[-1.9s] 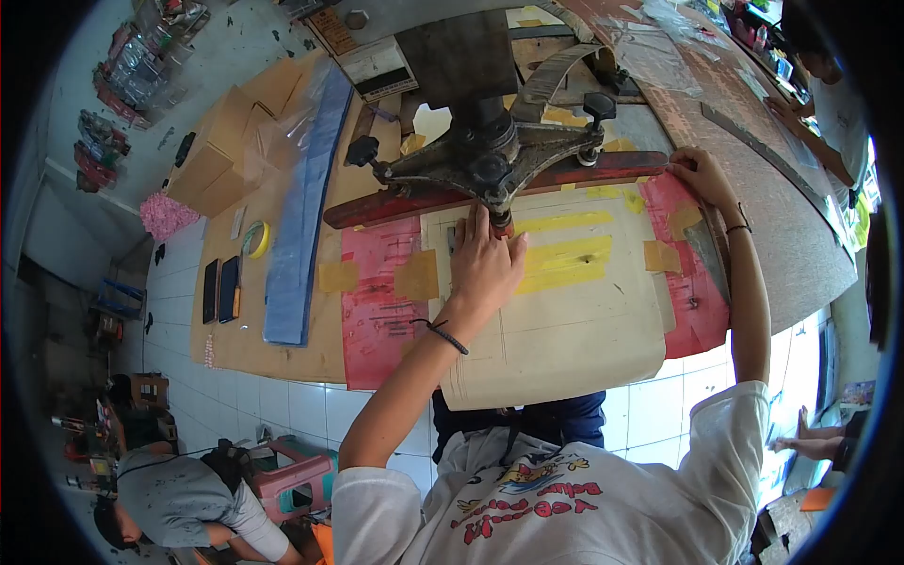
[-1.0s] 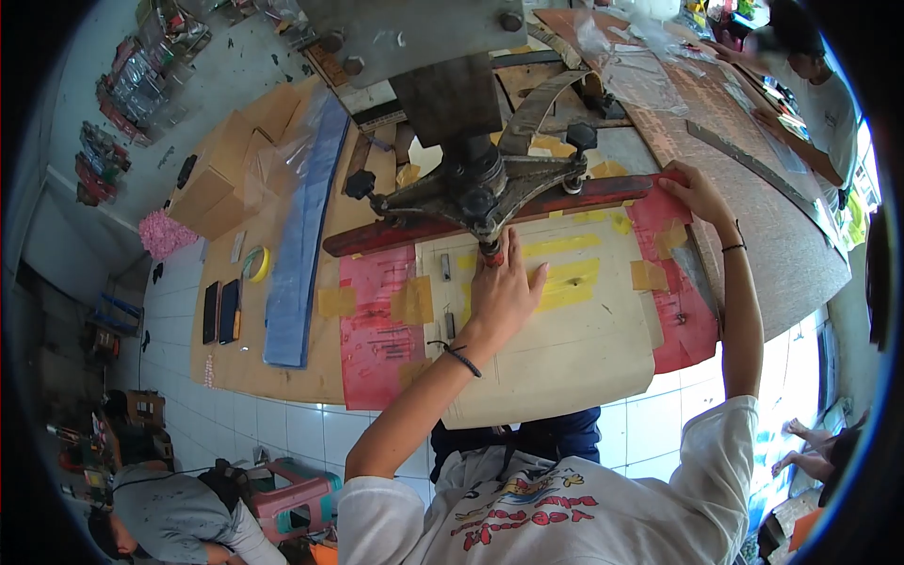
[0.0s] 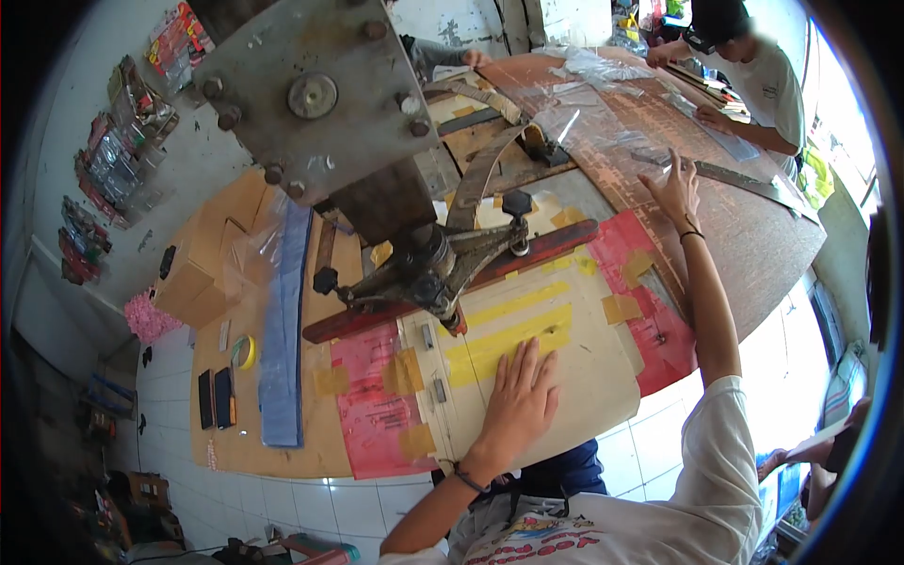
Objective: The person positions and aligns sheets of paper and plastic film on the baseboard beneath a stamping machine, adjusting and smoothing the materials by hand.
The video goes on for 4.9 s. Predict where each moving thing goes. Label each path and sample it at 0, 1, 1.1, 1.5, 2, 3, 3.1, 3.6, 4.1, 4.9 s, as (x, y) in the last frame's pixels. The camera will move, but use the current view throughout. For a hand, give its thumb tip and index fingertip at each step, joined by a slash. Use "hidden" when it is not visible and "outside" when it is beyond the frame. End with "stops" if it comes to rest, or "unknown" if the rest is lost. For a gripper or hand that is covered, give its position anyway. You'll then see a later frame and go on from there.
small clear plastic film sheet: (633, 165) (638, 169) (639, 167) (666, 146) (674, 149) (672, 155) (668, 154) (668, 154) (704, 186) (706, 232)
right hand: (644, 177)/(673, 150) (648, 178)/(660, 172) (651, 173)/(662, 166) (688, 129)/(687, 126) (686, 133)/(681, 125) (679, 125)/(671, 127) (679, 125)/(671, 132) (683, 132)/(670, 143) (734, 173)/(734, 180) (664, 213)/(671, 188)

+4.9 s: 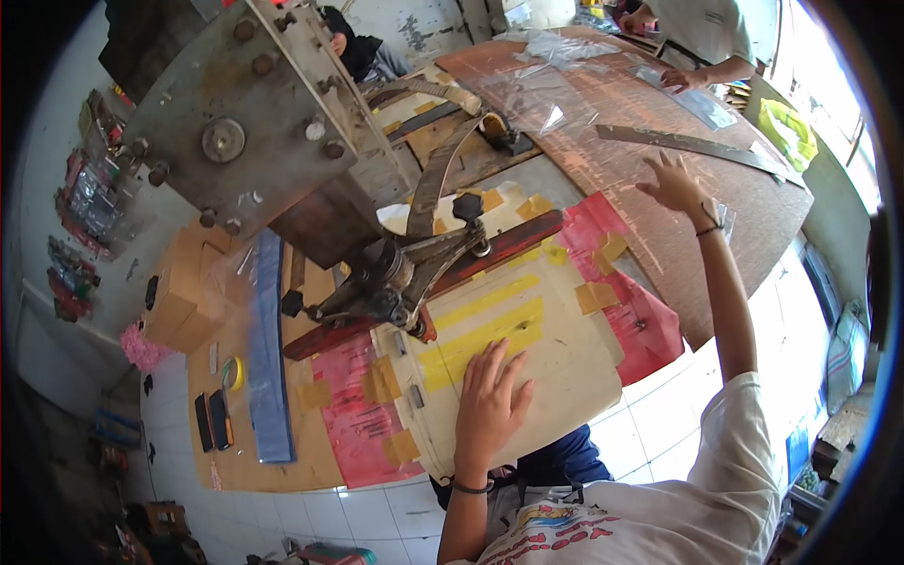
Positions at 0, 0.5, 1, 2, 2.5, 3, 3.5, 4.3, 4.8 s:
small clear plastic film sheet: (681, 210) (687, 246) (684, 253) (665, 243) (661, 241) (676, 230) (688, 269) (698, 260) (698, 260)
left hand: (530, 383)/(524, 354) (530, 383)/(524, 353) (530, 382)/(523, 353) (529, 383)/(525, 352) (527, 384)/(523, 353) (527, 384)/(522, 354) (526, 384)/(519, 359) (422, 390)/(387, 352) (349, 397)/(303, 398)
right hand: (638, 192)/(643, 165) (689, 233)/(703, 203) (685, 247)/(701, 232) (693, 249)/(688, 209) (686, 267)/(686, 210) (697, 255)/(709, 203) (613, 266)/(608, 238) (572, 228)/(568, 200) (582, 224)/(588, 214)

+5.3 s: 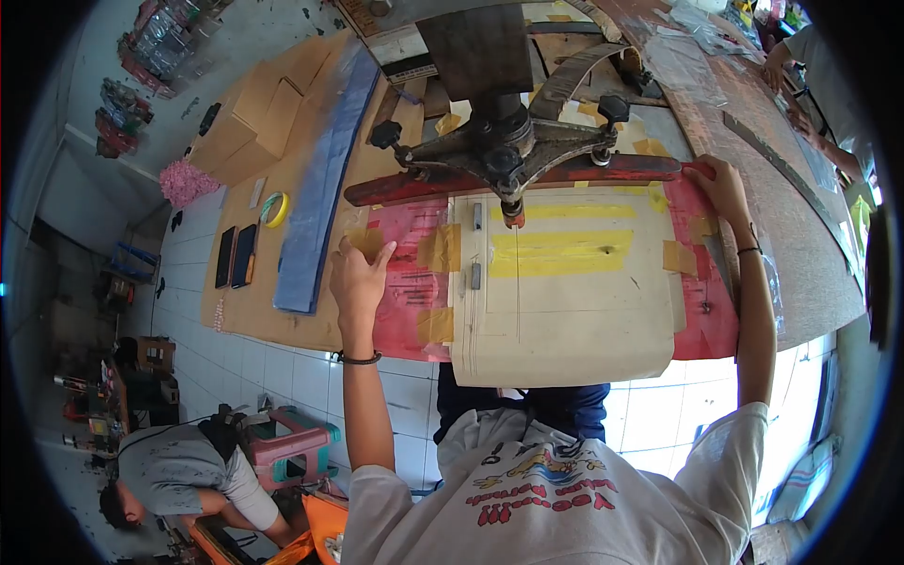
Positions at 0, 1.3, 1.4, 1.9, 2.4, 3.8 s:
cream paper template with red plastic side flaps and yellow tape: (555, 274) (555, 272) (555, 273) (558, 269) (557, 273) (571, 293)
left hand: (392, 250)/(348, 240) (371, 215)/(364, 209) (367, 221)/(358, 215) (366, 223)/(357, 212) (384, 275)/(346, 242) (382, 300)/(368, 267)
right hand: (688, 172)/(694, 164) (699, 176)/(704, 154) (699, 176)/(705, 153) (701, 169)/(714, 144) (697, 194)/(709, 154) (719, 217)/(718, 185)

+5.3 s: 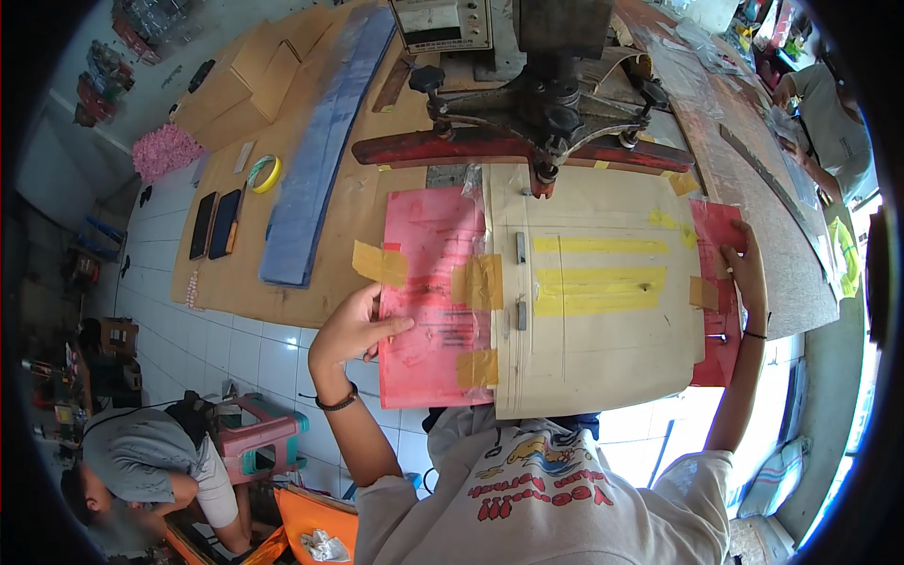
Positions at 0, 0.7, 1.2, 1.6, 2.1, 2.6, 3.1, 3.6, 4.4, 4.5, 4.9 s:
cream paper template with red plastic side flaps and yellow tape: (596, 299) (637, 315) (647, 322) (669, 336) (681, 339) (686, 346) (685, 345) (674, 329) (680, 332) (676, 328) (659, 316)
left hand: (413, 323)/(406, 303) (506, 348)/(491, 336) (538, 354)/(531, 336) (554, 359)/(549, 339) (557, 358)/(552, 335) (550, 352)/(545, 332) (545, 333)/(539, 320) (519, 309)/(512, 313) (545, 298)/(544, 278) (533, 294)/(533, 277) (502, 286)/(500, 275)
right hand: (725, 246)/(732, 220) (756, 265)/(766, 240) unknown

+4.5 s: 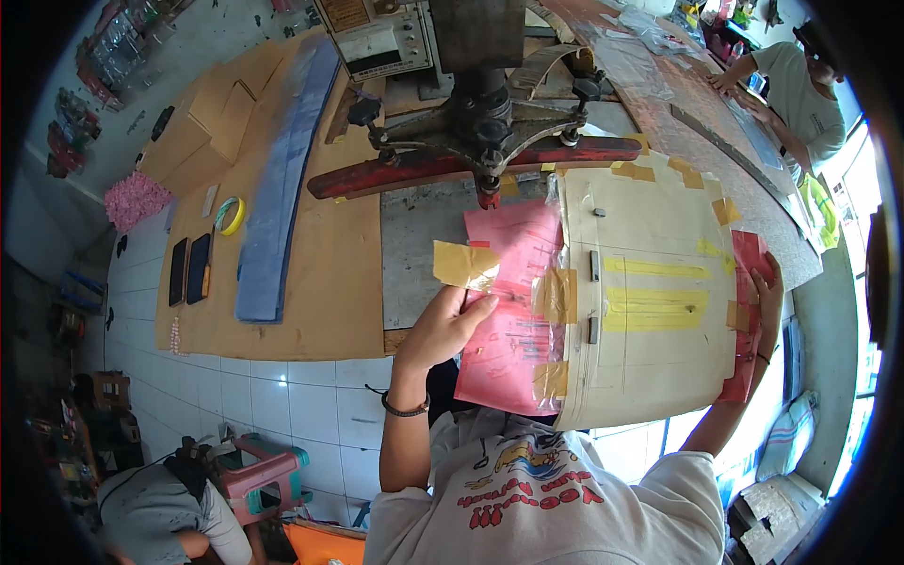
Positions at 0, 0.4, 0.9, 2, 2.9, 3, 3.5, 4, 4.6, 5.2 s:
cream paper template with red plastic side flaps and yellow tape: (650, 312) (629, 304) (574, 278) (554, 255) (524, 246) (525, 252) (527, 264) (523, 262) (533, 252) (530, 253)
left hand: (494, 301)/(493, 284) (462, 297)/(460, 286) (378, 275)/(378, 264) (361, 221)/(361, 220) (333, 212)/(328, 207) (332, 218)/(324, 211) (642, 464)/(658, 457) (717, 488)/(757, 481) (467, 340)/(410, 259) (476, 367)/(426, 280)
right hand: (754, 271)/(766, 252) (741, 253)/(752, 233) (692, 204)/(701, 182) (672, 177)/(675, 157) (650, 174)/(651, 149) (652, 176)/(651, 149) (650, 179)/(648, 151) (648, 180)/(644, 150) (654, 182)/(653, 148) (655, 177)/(656, 144)

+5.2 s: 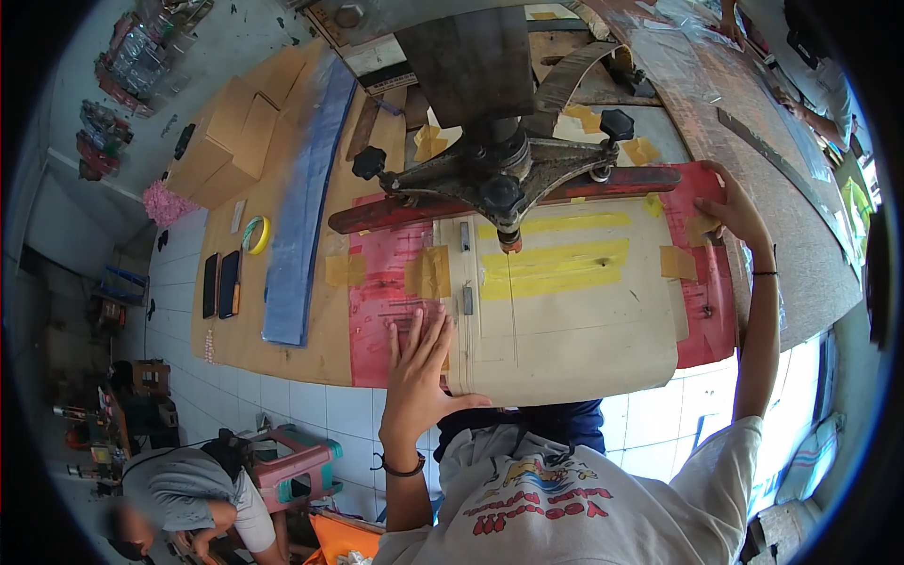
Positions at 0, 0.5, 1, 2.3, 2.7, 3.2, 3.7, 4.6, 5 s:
left hand: (490, 407)/(445, 319) (496, 405)/(449, 320) (449, 353)/(423, 300) (397, 308)/(360, 265) unknown
right hand: (699, 200)/(701, 161) (698, 194)/(704, 158) (700, 196)/(705, 161) (701, 193)/(706, 173) (694, 196)/(697, 174) (692, 193)/(702, 164) (689, 193)/(694, 167) (682, 188)/(691, 165) (679, 181)/(681, 161)

